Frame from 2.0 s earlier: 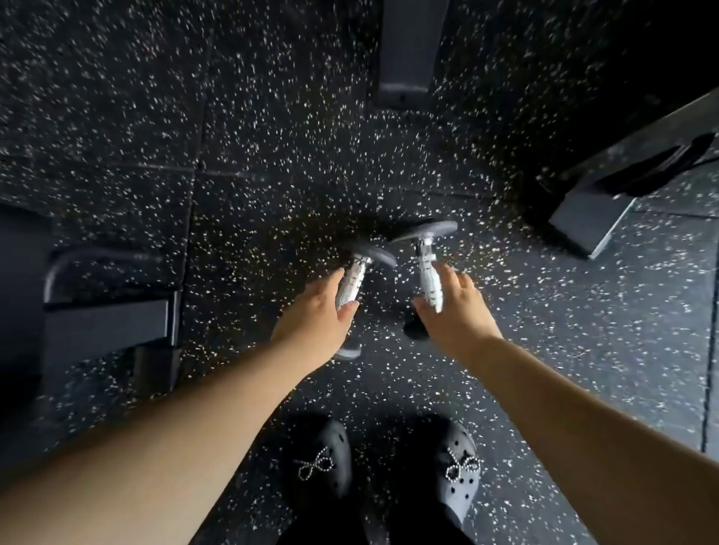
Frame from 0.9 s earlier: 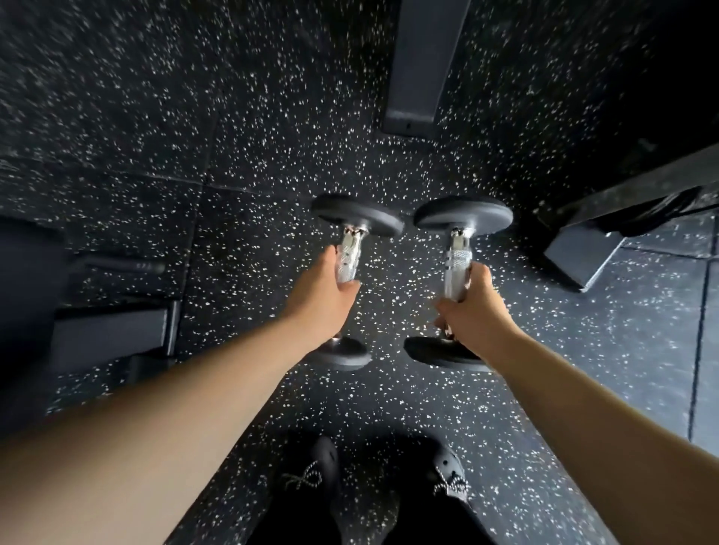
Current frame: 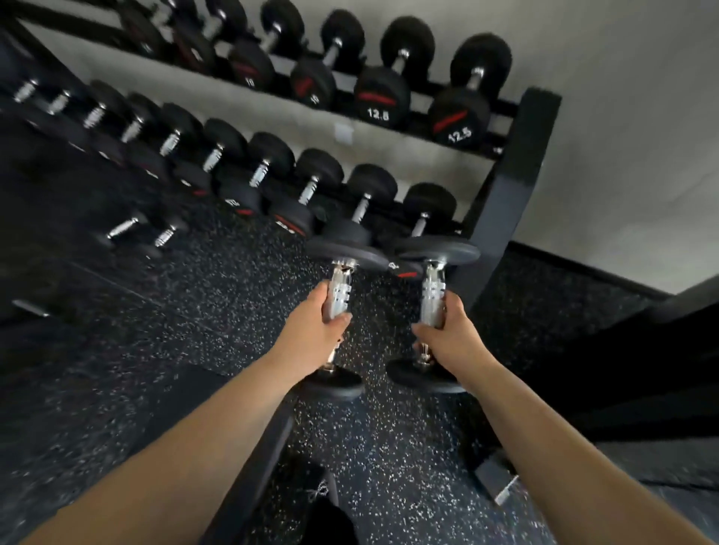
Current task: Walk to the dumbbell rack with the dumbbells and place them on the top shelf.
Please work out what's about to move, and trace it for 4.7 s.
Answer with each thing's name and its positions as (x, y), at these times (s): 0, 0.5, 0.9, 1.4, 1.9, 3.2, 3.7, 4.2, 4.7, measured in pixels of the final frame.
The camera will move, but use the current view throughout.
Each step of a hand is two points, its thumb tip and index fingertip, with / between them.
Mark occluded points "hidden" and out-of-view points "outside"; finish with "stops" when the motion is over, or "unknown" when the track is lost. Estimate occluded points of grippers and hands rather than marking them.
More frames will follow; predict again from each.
small black dumbbell with thin heads: (336, 317) (265, 211) (202, 134) (30, 102) outside outside outside outside outside
small black dumbbell with thin heads: (430, 314) (352, 205) (278, 108) (114, 77) outside outside outside outside outside
left hand: (349, 312)/(331, 282) (276, 207)/(275, 189) (208, 126)/(195, 109) (32, 89)/(17, 76) outside outside outside outside outside
right hand: (415, 323)/(428, 294) (336, 212)/(347, 192) (267, 116)/(273, 96) (107, 86)/(105, 70) outside outside outside outside outside

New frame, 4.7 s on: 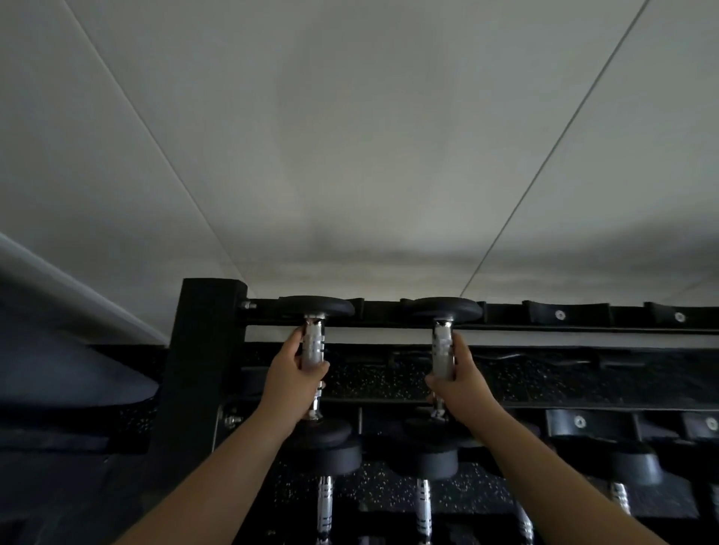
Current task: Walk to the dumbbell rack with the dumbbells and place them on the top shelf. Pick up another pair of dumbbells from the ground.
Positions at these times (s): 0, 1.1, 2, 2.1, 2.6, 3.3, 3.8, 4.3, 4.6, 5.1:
left hand: (328, 364)/(305, 325) (322, 374)/(312, 325) (415, 483)/(399, 427) (443, 512)/(426, 450) outside outside outside outside outside outside
right hand: (427, 380)/(449, 331) (446, 386)/(462, 335) (551, 490)/(555, 422) (578, 525)/(582, 452) outside outside outside outside outside outside

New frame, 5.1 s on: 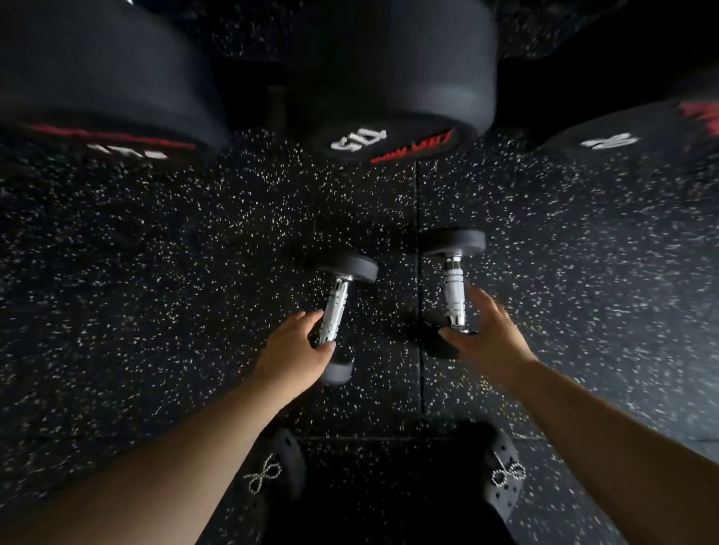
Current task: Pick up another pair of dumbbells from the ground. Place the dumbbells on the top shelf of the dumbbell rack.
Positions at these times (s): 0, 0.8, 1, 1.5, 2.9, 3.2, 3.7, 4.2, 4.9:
black dumbbell with thick heads: (334, 314) (338, 317) (343, 312) (333, 363) hidden hidden hidden hidden hidden
black dumbbell with thick heads: (454, 293) (451, 296) (446, 305) (535, 362) hidden hidden hidden hidden hidden
left hand: (333, 342)/(322, 307) (350, 314)/(346, 293) (357, 311)/(352, 289) (362, 357)/(353, 303) unknown
right hand: (440, 331)/(465, 283) (434, 302)/(439, 286) (429, 312)/(434, 294) (500, 367)/(508, 327) unknown

